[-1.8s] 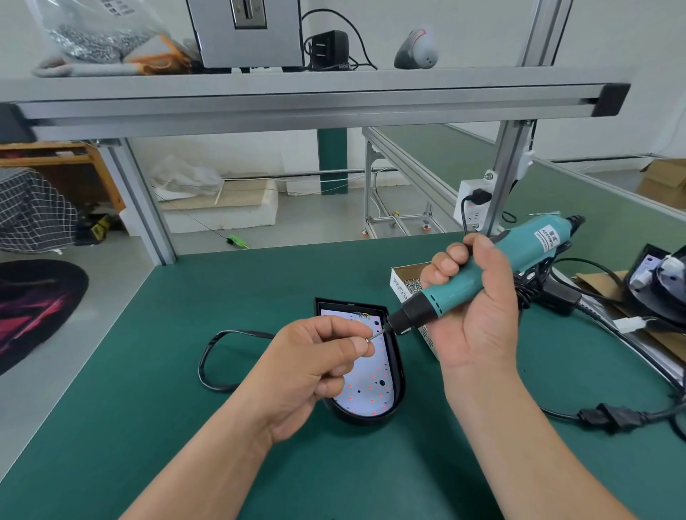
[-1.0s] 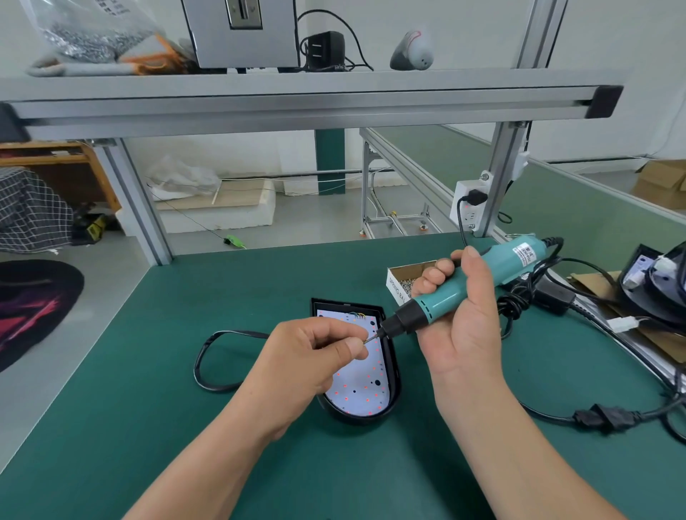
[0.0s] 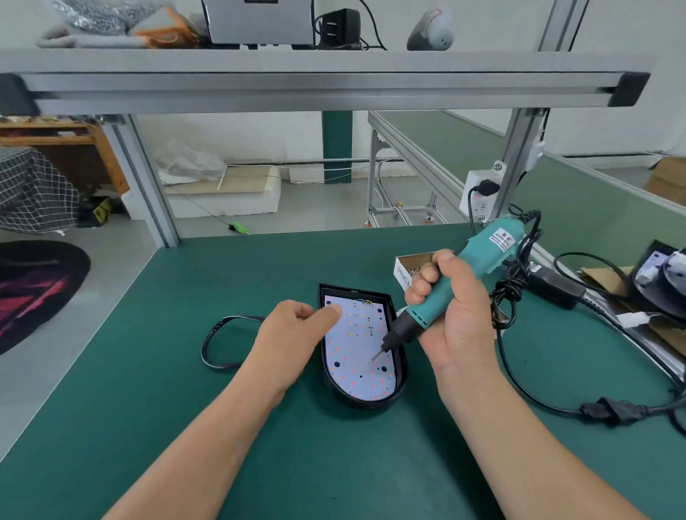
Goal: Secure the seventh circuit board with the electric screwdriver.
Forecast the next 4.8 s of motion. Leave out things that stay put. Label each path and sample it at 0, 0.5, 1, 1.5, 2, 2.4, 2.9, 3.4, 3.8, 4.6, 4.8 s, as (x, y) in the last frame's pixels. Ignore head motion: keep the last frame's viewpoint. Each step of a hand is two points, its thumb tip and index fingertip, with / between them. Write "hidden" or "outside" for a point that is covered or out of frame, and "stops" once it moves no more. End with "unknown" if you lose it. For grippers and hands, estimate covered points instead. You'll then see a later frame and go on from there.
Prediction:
teal electric screwdriver: (456, 281) (442, 281) (432, 278) (425, 281) (467, 277) (476, 277) (481, 276) (496, 271) (497, 268) (502, 264) (508, 260)
small silver screw: (373, 360) (366, 371) (360, 377) (358, 378) hidden hidden hidden hidden hidden hidden hidden
left hand: (337, 307)/(309, 326) (340, 343)/(323, 342) (339, 345)/(318, 342) (340, 345)/(320, 340) (302, 310)/(303, 320) (308, 279)/(314, 293) (339, 308)/(343, 309) (357, 317)/(361, 314) (380, 323)/(380, 322) (374, 327)/(382, 317) (374, 323)/(379, 315)
right hand: (433, 256)/(440, 263) (413, 261)/(421, 268) (391, 271)/(400, 278) (382, 285)/(381, 279) (451, 247)/(446, 253) (462, 246)/(461, 252) (469, 242)/(467, 249) (498, 231)/(492, 239) (499, 227)/(490, 235) stops

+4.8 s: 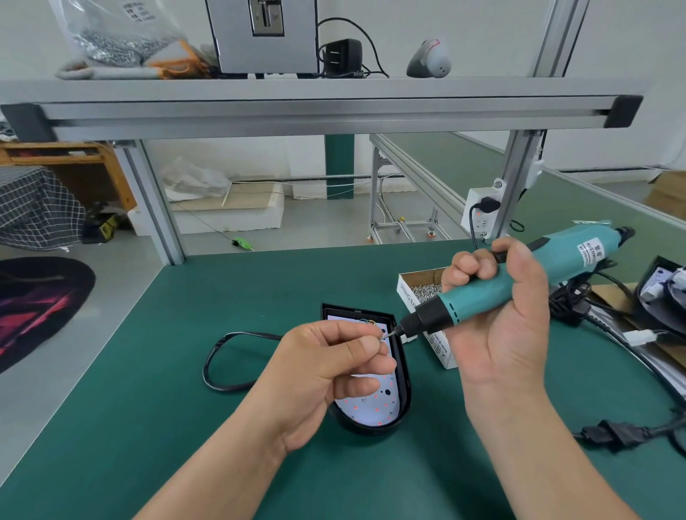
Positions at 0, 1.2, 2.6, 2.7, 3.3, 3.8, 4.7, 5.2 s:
teal electric screwdriver: (510, 280) (488, 292) (468, 275) (460, 273) (428, 267) (470, 262) (484, 277) (486, 278)
left hand: (378, 343)/(383, 335) (328, 312)/(340, 325) (336, 362)/(336, 353) (335, 363)/(332, 354) (337, 363)/(333, 350) (338, 359)/(332, 354) (350, 329)/(352, 323) (366, 343)/(367, 335)
right hand: (501, 245)/(494, 253) (494, 250)/(479, 264) (438, 260)/(446, 266) (426, 262)/(433, 267) (387, 273)/(398, 274) (438, 245)/(442, 249) (479, 245)/(469, 252) (481, 245)/(471, 252)

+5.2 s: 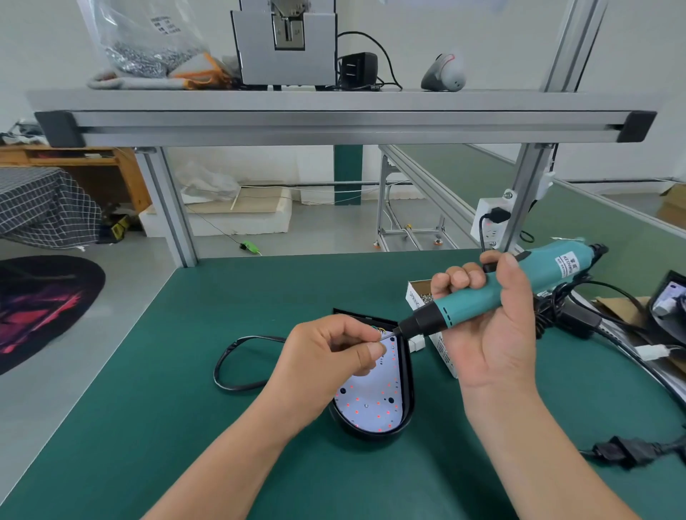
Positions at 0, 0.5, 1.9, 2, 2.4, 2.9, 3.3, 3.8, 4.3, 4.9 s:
teal electric screwdriver: (498, 288) (495, 287) (481, 298) (480, 300) (485, 299) (479, 295) (456, 287) (454, 284) (439, 279) (414, 277)
black lamp housing with LED circuit board: (371, 374) (371, 374) (371, 374) (371, 374) (371, 374) (377, 374) (392, 385) stops
small silver screw: (382, 340) (380, 343) (375, 348) (376, 350) (376, 347) (376, 342) (364, 337) (362, 342) (358, 344) hidden
left hand: (378, 349)/(379, 342) (376, 346)/(379, 339) (368, 351)/(379, 333) (372, 353)/(381, 332) (357, 349)/(362, 305) (351, 371)/(352, 351) (361, 377)/(371, 356) (364, 376)/(373, 354) (359, 377)/(368, 364) (358, 378)/(365, 366)
right hand: (494, 256)/(484, 263) (483, 254)/(473, 262) (476, 264)/(463, 276) (478, 265)/(464, 276) (486, 264)/(473, 276) (472, 263)/(463, 274) (444, 260)/(443, 271) (438, 261)/(440, 273) (411, 261)/(414, 266) (374, 280)/(378, 273)

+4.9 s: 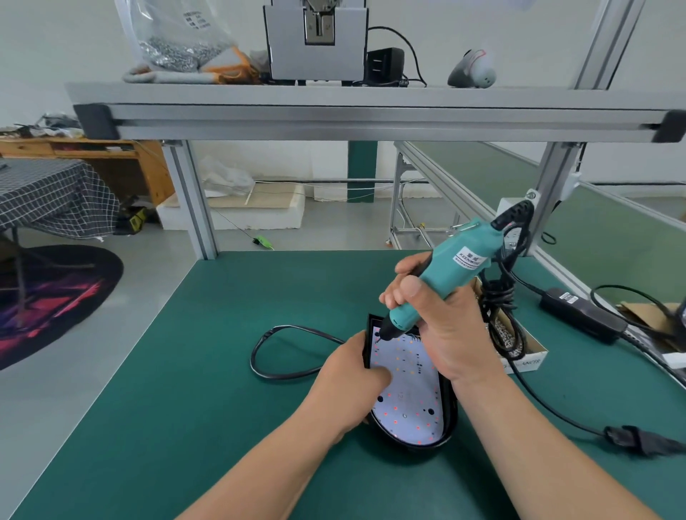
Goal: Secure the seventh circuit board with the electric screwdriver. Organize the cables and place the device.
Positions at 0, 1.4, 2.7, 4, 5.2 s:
teal electric screwdriver: (446, 273) (582, 352) stops
black lamp housing with LED circuit board: (411, 382) (406, 371) (396, 349) (417, 345) (411, 376)
black looped lamp cable: (257, 346) (257, 346) (276, 300) (323, 300) (315, 284)
left hand: (377, 374)/(385, 362) (374, 361)/(391, 348) (322, 289)/(359, 307) (376, 307)/(391, 300) (392, 354)/(407, 328)
right hand: (400, 277)/(403, 270) (557, 326)/(552, 323) (428, 351)/(417, 322) (433, 333)/(432, 306) (426, 330)/(434, 342)

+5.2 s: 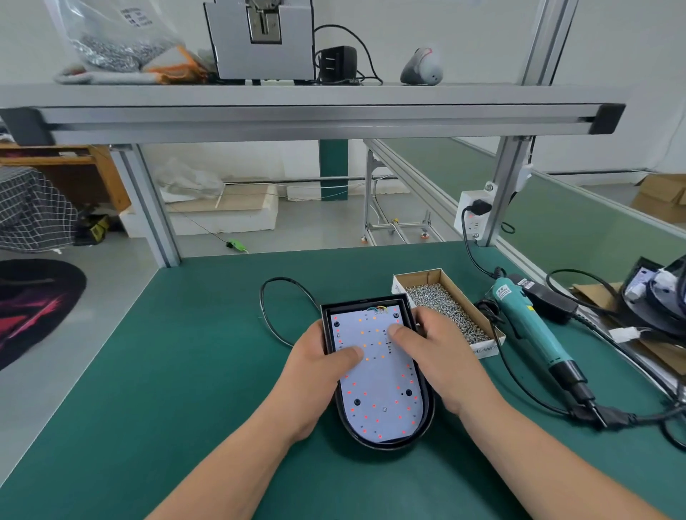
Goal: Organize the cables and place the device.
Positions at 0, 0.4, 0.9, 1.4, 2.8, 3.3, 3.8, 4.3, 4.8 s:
black lamp housing with LED circuit board: (377, 371) (375, 363) (364, 369) (358, 340) (367, 330) (369, 327) (347, 377) (335, 400) (338, 403)
black looped lamp cable: (267, 287) (264, 286) (267, 288) (289, 284) (292, 285) (292, 286) (307, 264) (321, 255) (326, 256)
left hand: (358, 351)/(371, 324) (355, 347)/(360, 321) (333, 317)/(340, 321) (304, 293)/(328, 311) (293, 293)/(334, 307) (333, 308)/(336, 303) (305, 312)/(320, 319) (294, 317)/(306, 319) (307, 317)/(314, 323)
right hand: (390, 325)/(399, 336) (380, 350)/(385, 314) (382, 335)/(380, 315) (383, 346)/(365, 315) (396, 327)/(398, 307) (396, 324)/(396, 305) (370, 417)/(368, 372) (383, 350)/(370, 339) (364, 342)/(376, 346)

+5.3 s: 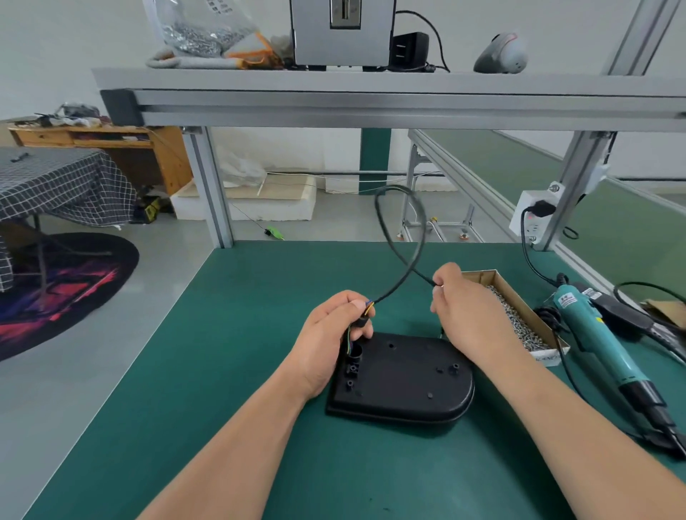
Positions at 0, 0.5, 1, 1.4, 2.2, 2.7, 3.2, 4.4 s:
black lamp housing with LED circuit board: (401, 377) (398, 390) (389, 393) (386, 393) (384, 394) (381, 394) (383, 396) (404, 365)
black looped lamp cable: (400, 214) (361, 248) (364, 234) (362, 241) (340, 242) (349, 236) (360, 244) (388, 256)
left hand: (361, 302)/(371, 317) (374, 310)/(376, 323) (373, 330)/(385, 328) (368, 343)/(385, 331) (356, 348)/(370, 337) (358, 355)/(359, 359) (357, 353)/(366, 355) (368, 377)/(361, 311)
right hand: (448, 290)/(446, 288) (404, 288)/(389, 297) (382, 297)/(372, 309) (382, 301)/(374, 314) (369, 303)/(360, 313) (378, 295)/(370, 309) (389, 293)/(379, 307) (396, 306)/(376, 291)

